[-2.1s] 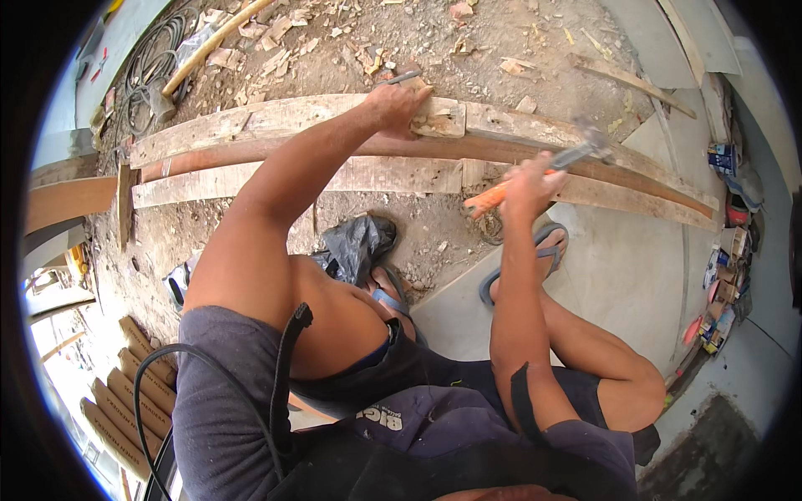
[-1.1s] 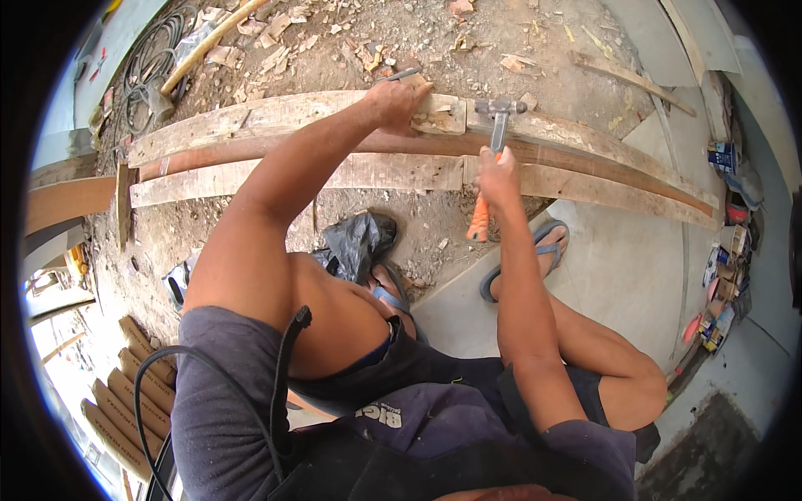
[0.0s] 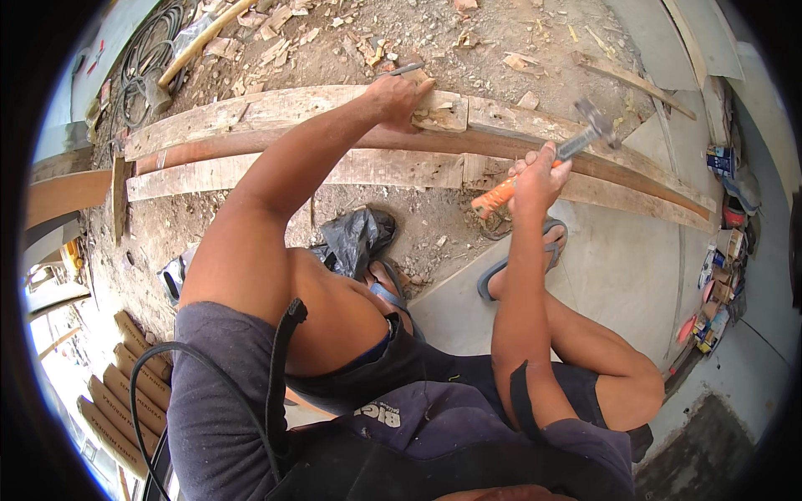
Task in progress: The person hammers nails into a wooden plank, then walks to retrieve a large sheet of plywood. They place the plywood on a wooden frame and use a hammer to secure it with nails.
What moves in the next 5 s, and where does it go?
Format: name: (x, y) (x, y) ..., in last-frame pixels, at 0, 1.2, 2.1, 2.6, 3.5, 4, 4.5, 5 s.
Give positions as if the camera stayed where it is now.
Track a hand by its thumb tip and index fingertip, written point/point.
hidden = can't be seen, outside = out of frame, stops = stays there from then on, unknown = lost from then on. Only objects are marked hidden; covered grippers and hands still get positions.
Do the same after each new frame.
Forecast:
orange-handled hammer: (546, 164) (563, 123) (548, 88) (556, 93) stops
long wooden plank frame: (454, 142) (459, 142) (455, 141) (437, 143) (445, 162) (426, 166) (312, 190) (276, 208)
left hand: (418, 135)/(428, 81) (424, 135)/(437, 80) (416, 128)/(420, 86) (354, 129)/(345, 81) (357, 180)/(342, 127) (355, 185)/(335, 131) (232, 219)/(205, 173) (214, 240)/(184, 201)
right hand: (550, 144)/(544, 152) (550, 113)/(557, 116) (554, 104)/(563, 97) (551, 153)/(547, 113) (574, 197)/(590, 158) (612, 216)/(616, 183) (555, 200)/(559, 161) (503, 196)/(496, 150)

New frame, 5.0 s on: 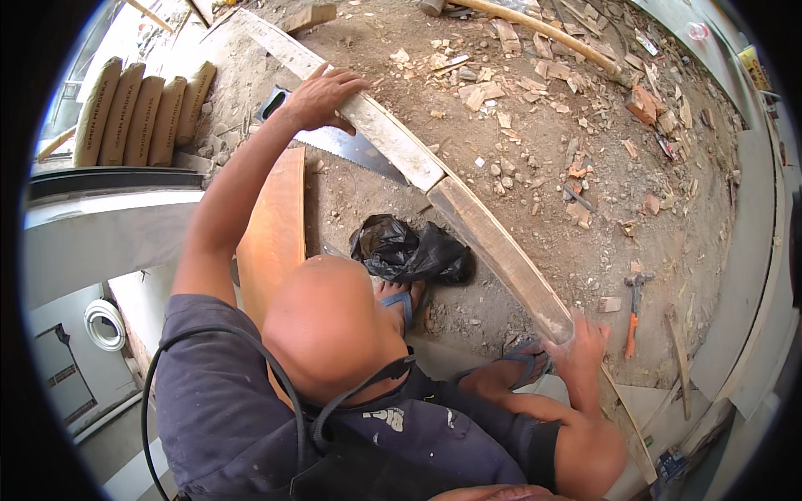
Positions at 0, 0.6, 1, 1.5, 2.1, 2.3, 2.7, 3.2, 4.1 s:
left hand: (351, 131)/(369, 82) (423, 302)/(412, 206) (373, 365)/(356, 305) outside (84, 263)/(107, 271) (113, 210)/(142, 241) (114, 69)/(131, 84) (105, 87)/(114, 96) (107, 81)/(115, 84)
right hand: (545, 341)/(574, 311) (640, 413)/(671, 356) (622, 404)/(645, 378) (678, 489)/(683, 470) (703, 133)/(699, 171) outside unknown

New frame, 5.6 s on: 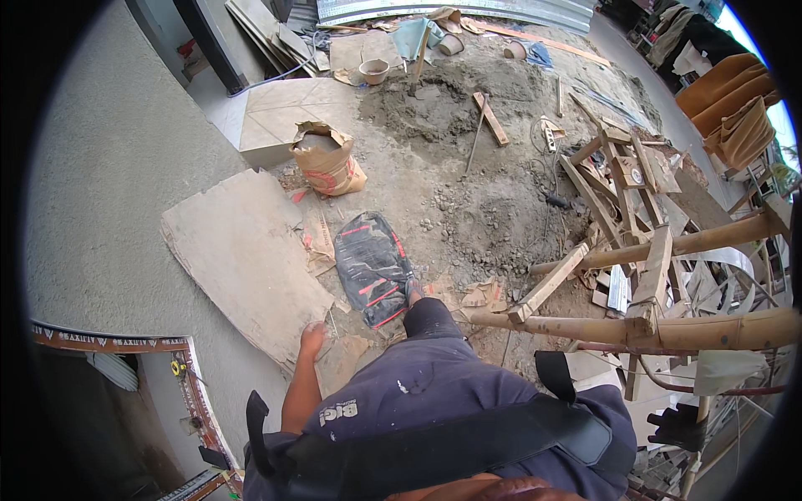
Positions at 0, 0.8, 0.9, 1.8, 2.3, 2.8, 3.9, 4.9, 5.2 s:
long plywood strip: (533, 38) (533, 38) (533, 38) (533, 38) (533, 38) (533, 38) (513, 24) (505, 12) (500, 10)
left hand: (319, 323)/(322, 324) (388, 103)/(385, 108) (405, 78)/(402, 84) (447, 39)/(446, 42) (466, 2)/(464, 5) (473, 8)/(471, 11) (494, 8)/(494, 7) outside outside
right hand: (477, 372)/(478, 369) (502, 171)/(502, 178) (500, 178)/(500, 185) (512, 68)/(512, 72) (512, 31)/(512, 35) (516, 14)/(517, 17) (510, 15)/(512, 18) (517, 0)/(516, 2) (511, 2)/(511, 4)

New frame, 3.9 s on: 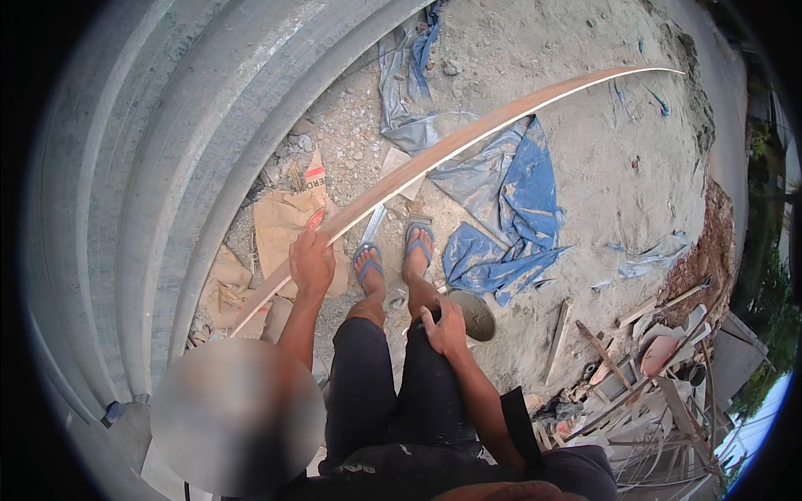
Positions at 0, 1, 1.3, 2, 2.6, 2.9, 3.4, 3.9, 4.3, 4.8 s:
long plywood strip: (426, 160) (394, 275) (366, 290) (293, 301) (643, 122) (643, 122) (643, 122) (643, 122) (643, 122) hidden
left hand: (328, 248)/(325, 241) (276, 459)/(263, 441) (256, 459)/(246, 441) (217, 393)/(195, 378) (460, 436)/(470, 429) (437, 414)/(442, 400) outside (455, 472)/(457, 466) (458, 467)/(460, 462) outside
right hand: (426, 309)/(436, 299) (438, 254)/(439, 262) (410, 301)/(413, 298) (391, 298)/(397, 284) (320, 323)/(335, 301) (258, 419)/(272, 406) (338, 456)/(337, 446) (367, 483)/(367, 477) outside (416, 500)/(414, 496)

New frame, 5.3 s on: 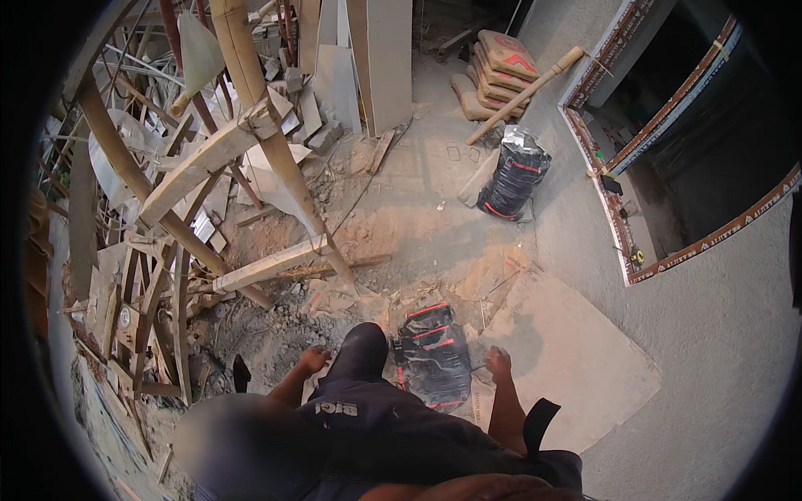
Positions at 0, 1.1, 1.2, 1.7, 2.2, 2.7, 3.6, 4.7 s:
left hand: (336, 351)/(334, 353) (412, 94)/(408, 100) (414, 86)/(411, 93) (423, 45)/(422, 50) (429, 22)/(427, 26) (431, 12)/(431, 15) stops
right hand: (492, 354)/(491, 351) (506, 102)/(502, 102) (497, 90)/(495, 92) (490, 66)/(489, 71) (477, 42)/(475, 45) (478, 26)/(477, 29) (487, 16)/(488, 21) (481, 13)/(482, 19)

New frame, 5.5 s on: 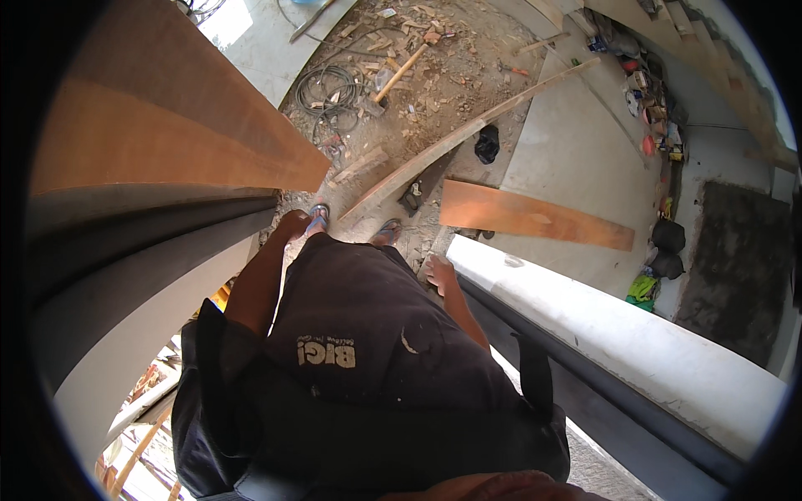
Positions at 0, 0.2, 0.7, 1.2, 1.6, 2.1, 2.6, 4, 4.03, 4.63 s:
left hand: (309, 219)/(302, 220) (305, 221)/(299, 225) (304, 225)/(298, 228) (303, 222)/(297, 226) (302, 227)/(297, 232) (292, 229)/(287, 233) (298, 207)/(291, 208) (498, 20)/(491, 25) (498, 19)/(490, 23) (511, 123)/(507, 132)
right hand: (424, 258)/(424, 255) (422, 258)/(419, 259) (427, 253)/(426, 253) (424, 252)/(424, 253) (419, 252)/(418, 253) (410, 251)/(409, 252) (410, 264)/(403, 266) (561, 121)/(554, 125) (563, 118)/(556, 123) (598, 106)/(593, 110)

